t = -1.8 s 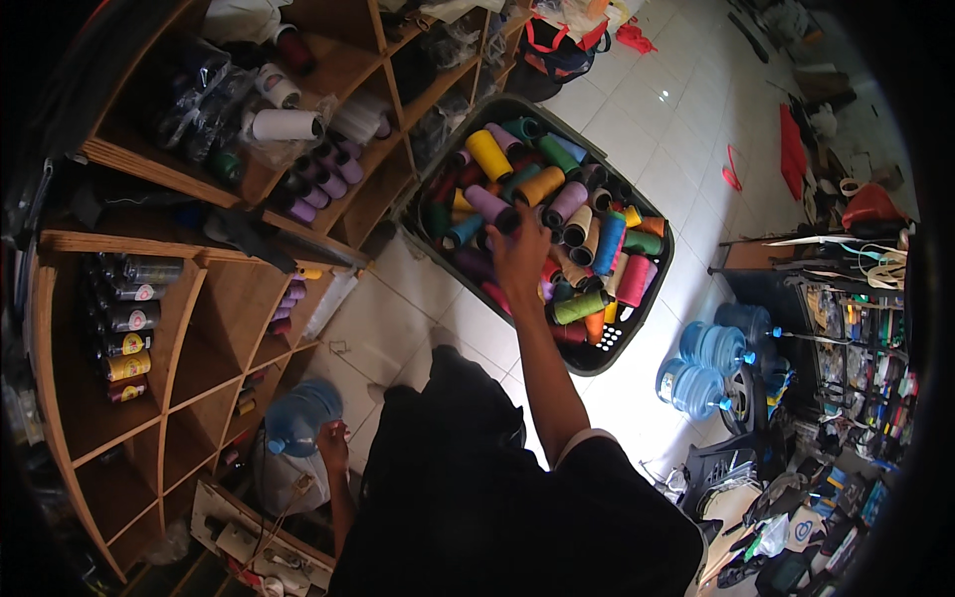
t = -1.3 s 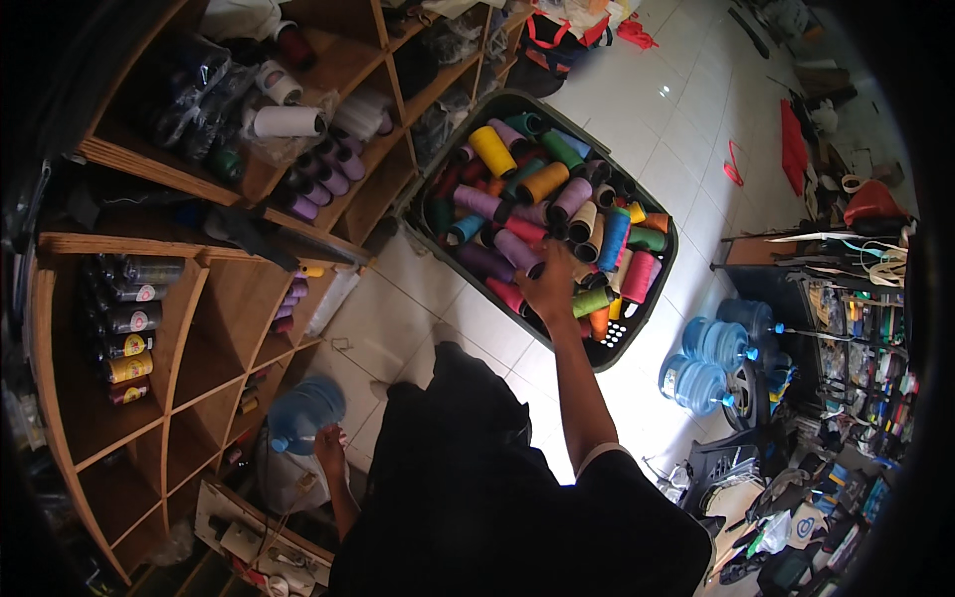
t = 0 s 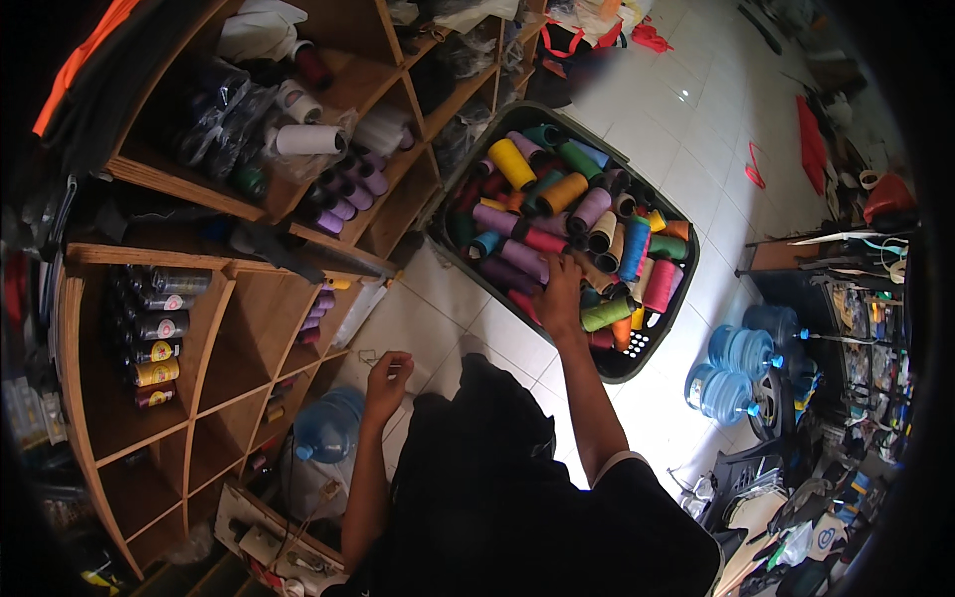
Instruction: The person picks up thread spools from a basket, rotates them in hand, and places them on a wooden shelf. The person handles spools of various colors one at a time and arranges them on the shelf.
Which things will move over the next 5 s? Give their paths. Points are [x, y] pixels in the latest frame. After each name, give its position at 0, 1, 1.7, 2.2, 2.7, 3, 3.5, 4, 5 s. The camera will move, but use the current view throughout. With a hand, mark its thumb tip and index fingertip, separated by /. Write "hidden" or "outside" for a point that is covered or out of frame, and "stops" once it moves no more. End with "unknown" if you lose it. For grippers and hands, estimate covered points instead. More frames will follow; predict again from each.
large lavender thread spool: [525, 260] [455, 298] [479, 305] [526, 257] [528, 258] [531, 260] [430, 294] [341, 313] [267, 347]
left hand: [412, 362]/[410, 358] [464, 322]/[464, 310] [492, 327]/[473, 294] [463, 322]/[454, 306] [396, 354]/[393, 347] [403, 345]/[402, 338] [464, 338]/[452, 292] [383, 362]/[359, 314] [314, 394]/[290, 335]
right hand: [540, 289]/[543, 256] [471, 340]/[473, 312] [473, 337]/[486, 293] [540, 286]/[546, 253] [542, 286]/[559, 273] [555, 277]/[567, 269] [486, 321]/[498, 292] [392, 333]/[396, 326] [313, 388]/[301, 344]

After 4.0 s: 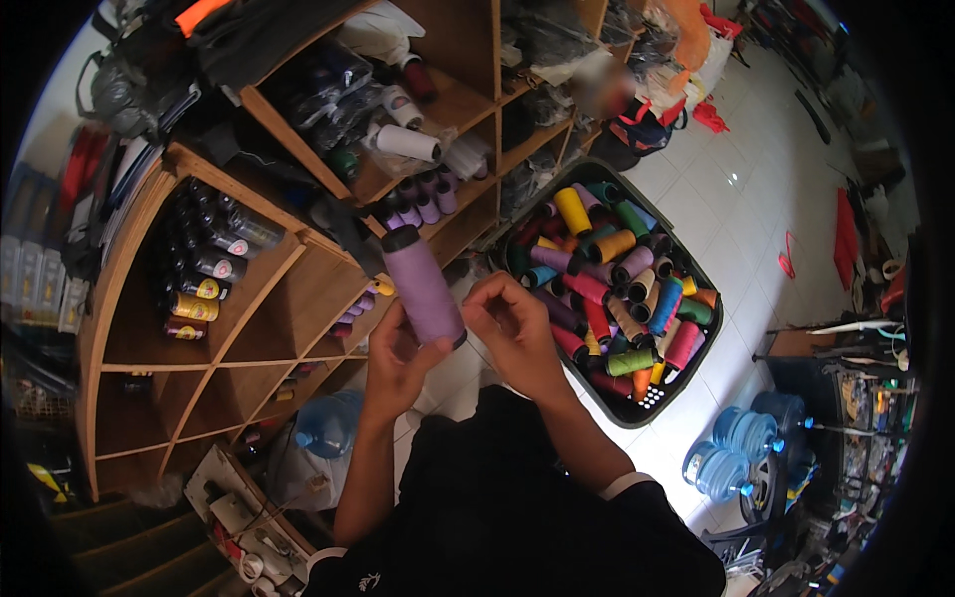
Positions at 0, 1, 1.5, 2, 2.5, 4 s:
large lavender thread spool: [422, 288] [356, 294] [356, 299] [359, 308] [368, 308] [342, 312]
left hand: [448, 340]/[433, 297] [385, 347]/[371, 295] [340, 358]/[371, 306] [323, 358]/[381, 290] [323, 327]/[383, 301] [311, 329]/[349, 286]
right hand: [466, 314]/[470, 309] [389, 340]/[391, 298] [425, 332]/[434, 331] [415, 340]/[420, 337] [411, 348]/[419, 342] [569, 284]/[577, 288]

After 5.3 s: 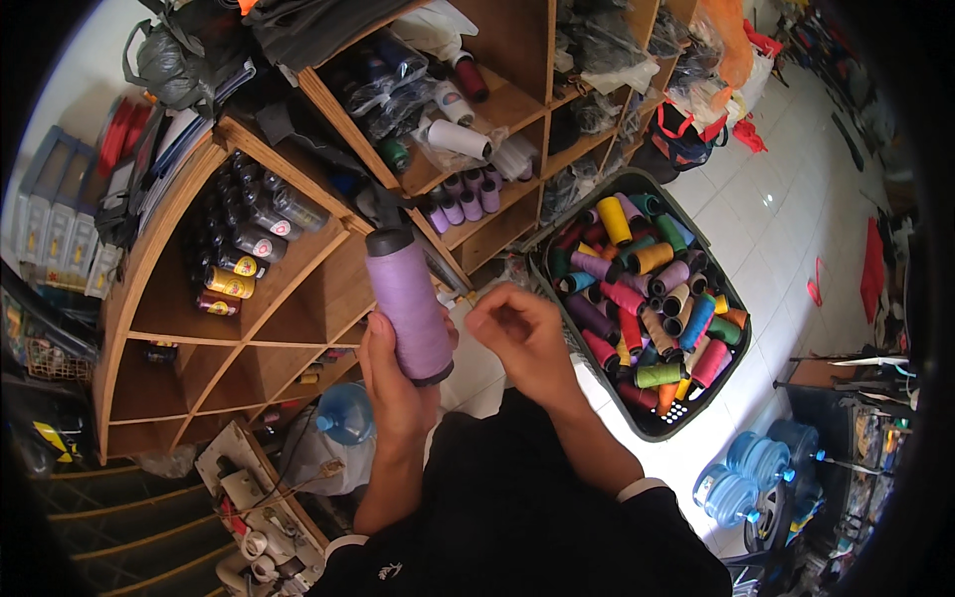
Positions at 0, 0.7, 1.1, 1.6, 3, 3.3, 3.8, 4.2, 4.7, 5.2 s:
large lavender thread spool: [409, 307] [383, 300] [383, 305] [370, 305] [386, 322] [355, 332] [333, 355] [348, 334] [358, 328] [392, 315]
left hand: [359, 315]/[417, 292] [339, 317]/[392, 280] [349, 333]/[385, 289] [338, 310]/[383, 271] [395, 343]/[387, 298] [310, 343]/[373, 284] [292, 394]/[347, 311] [289, 360]/[345, 278] [317, 324]/[362, 280] [356, 329]/[386, 281]
right hand: [469, 323]/[466, 317] [457, 353]/[468, 297] [428, 349]/[433, 322] [574, 287]/[569, 291] [444, 364]/[451, 355] [464, 334]/[469, 326] [407, 395]/[405, 375] [490, 330]/[489, 341] [627, 304]/[629, 306] [576, 313]/[578, 306]

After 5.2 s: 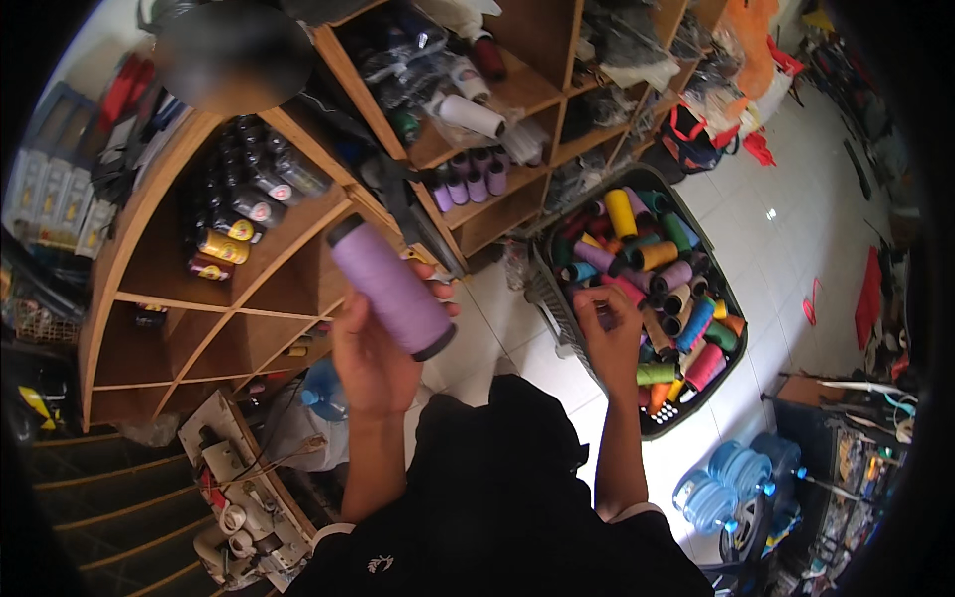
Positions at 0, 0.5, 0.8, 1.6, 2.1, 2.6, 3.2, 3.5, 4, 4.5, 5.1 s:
large lavender thread spool: [391, 287] [386, 296] [382, 291] [371, 283] [378, 285] [366, 276] [395, 276] [392, 278] [377, 279] [375, 274] [392, 260]
left hand: [352, 299]/[387, 251] [393, 319]/[358, 260] [393, 313]/[349, 260] [356, 295]/[346, 252] [354, 301]/[360, 249] [358, 289]/[331, 254] [392, 312]/[351, 237] [401, 329]/[366, 236] [343, 332]/[385, 239] [367, 327]/[371, 242] [393, 340]/[361, 228]
right hand: [578, 301]/[581, 295] [444, 352]/[446, 318] [445, 346]/[451, 337] [444, 347]/[452, 317] [439, 336]/[449, 326] [417, 356]/[413, 336] [432, 334]/[444, 328] [438, 333]/[450, 326] [444, 362]/[463, 318] [415, 383]/[423, 309] [436, 342]/[443, 287]

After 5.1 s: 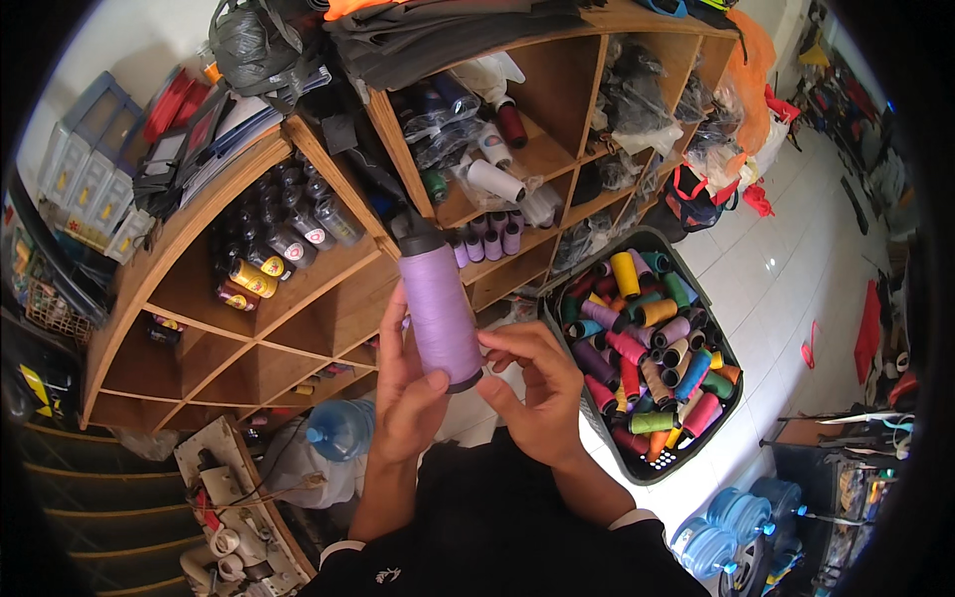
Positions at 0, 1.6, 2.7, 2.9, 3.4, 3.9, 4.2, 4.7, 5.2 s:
large lavender thread spool: [440, 310] [437, 298] [431, 299] [435, 293] [441, 293] [436, 321] [431, 338] [436, 323] [432, 335]
left hand: [443, 378]/[409, 280] [466, 365]/[404, 299] [414, 362]/[412, 316] [409, 352]/[421, 309] [412, 343]/[429, 303] [431, 375]/[433, 298] [447, 390]/[439, 308] [413, 356]/[449, 306] [385, 335]/[460, 311]
right hand: [473, 383]/[483, 336] [511, 363]/[515, 328] [470, 395]/[476, 336] [465, 398]/[469, 340] [467, 393]/[473, 339] [475, 378]/[500, 348] [482, 388]/[496, 379] [506, 361]/[518, 342] [482, 375]/[490, 344]

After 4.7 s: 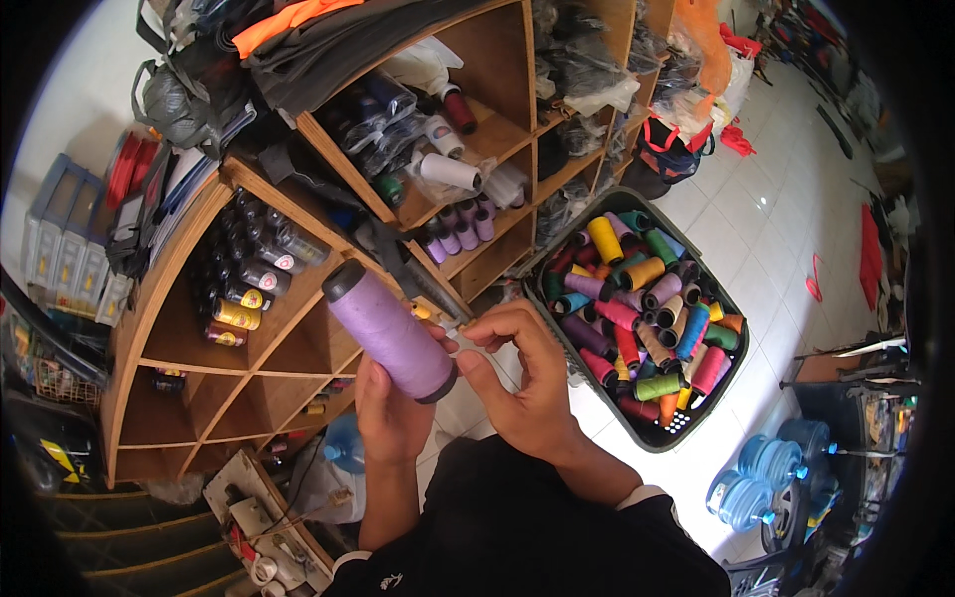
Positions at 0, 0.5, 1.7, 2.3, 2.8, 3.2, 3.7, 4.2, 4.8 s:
large lavender thread spool: [389, 331] [389, 343] [376, 345] [363, 386] [362, 395] [371, 334] [390, 359] [387, 345] [348, 366]
left hand: [368, 369]/[403, 311] [343, 351]/[414, 314] [386, 372]/[371, 316] [333, 408]/[367, 341] [317, 421]/[382, 364] [374, 359]/[355, 327] [403, 384]/[378, 332] [390, 385]/[381, 319] [354, 406]/[348, 336]
right hand: [463, 358]/[470, 338] [439, 376]/[439, 345] [436, 383]/[430, 369] [447, 373]/[451, 369] [509, 310]/[516, 310] [431, 406]/[430, 405] [440, 360]/[447, 351] [443, 358]/[440, 345] [402, 429]/[386, 378]

